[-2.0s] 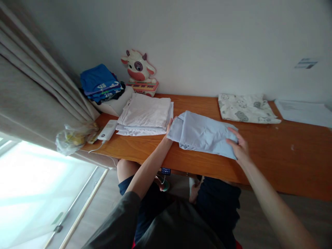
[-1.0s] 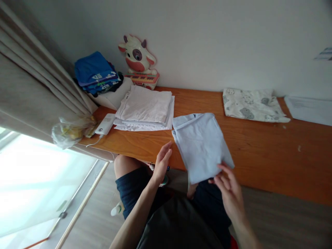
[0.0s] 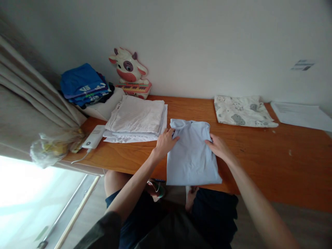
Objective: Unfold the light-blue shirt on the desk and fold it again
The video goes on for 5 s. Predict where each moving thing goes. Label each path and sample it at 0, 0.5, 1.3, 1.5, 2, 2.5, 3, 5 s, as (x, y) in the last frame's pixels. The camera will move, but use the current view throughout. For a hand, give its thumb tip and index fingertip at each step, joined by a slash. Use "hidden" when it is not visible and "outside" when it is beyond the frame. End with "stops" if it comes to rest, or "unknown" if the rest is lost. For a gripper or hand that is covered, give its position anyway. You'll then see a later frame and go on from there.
light-blue shirt: (192, 154) (199, 167) (192, 169) (194, 171) (195, 169) (194, 159) (194, 159) (199, 173)
left hand: (179, 137)/(177, 132) (161, 163)/(169, 173) (148, 167)/(148, 164) (151, 174)/(151, 172) (169, 168)/(172, 168) (136, 182)/(135, 185) (163, 186)/(160, 192) (170, 193)/(173, 190)
right hand: (206, 140)/(205, 139) (249, 177)/(241, 181) (240, 176)/(239, 172) (233, 188)/(229, 178) (236, 179)/(231, 176) unknown

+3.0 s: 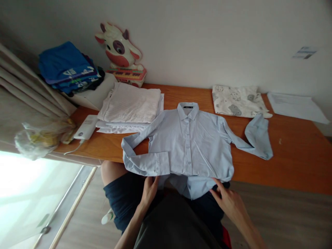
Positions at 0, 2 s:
light-blue shirt: (190, 149) (195, 161)
left hand: (160, 174)/(158, 179) (167, 180)/(169, 177)
right hand: (213, 190)/(213, 180) (182, 192)/(179, 172)

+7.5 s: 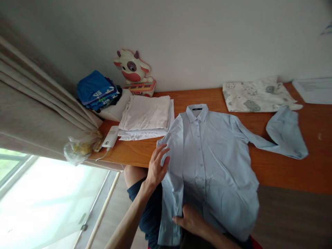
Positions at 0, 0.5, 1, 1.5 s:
left hand: (168, 158)/(170, 150) (164, 177)/(163, 175) (163, 179)/(163, 180) (167, 190)/(170, 190)
right hand: (175, 220)/(176, 215) (179, 183)/(183, 191) (181, 180)/(186, 191) (177, 200)/(176, 197)

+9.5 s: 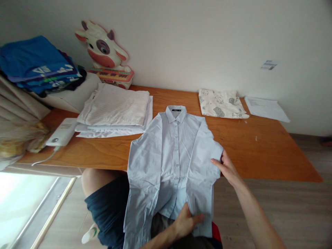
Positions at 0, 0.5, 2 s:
left hand: (205, 215)/(200, 201) (201, 213)/(200, 208) (172, 196)/(170, 187)
right hand: (212, 158)/(215, 147) (204, 129)/(204, 126) (199, 118)/(197, 117)

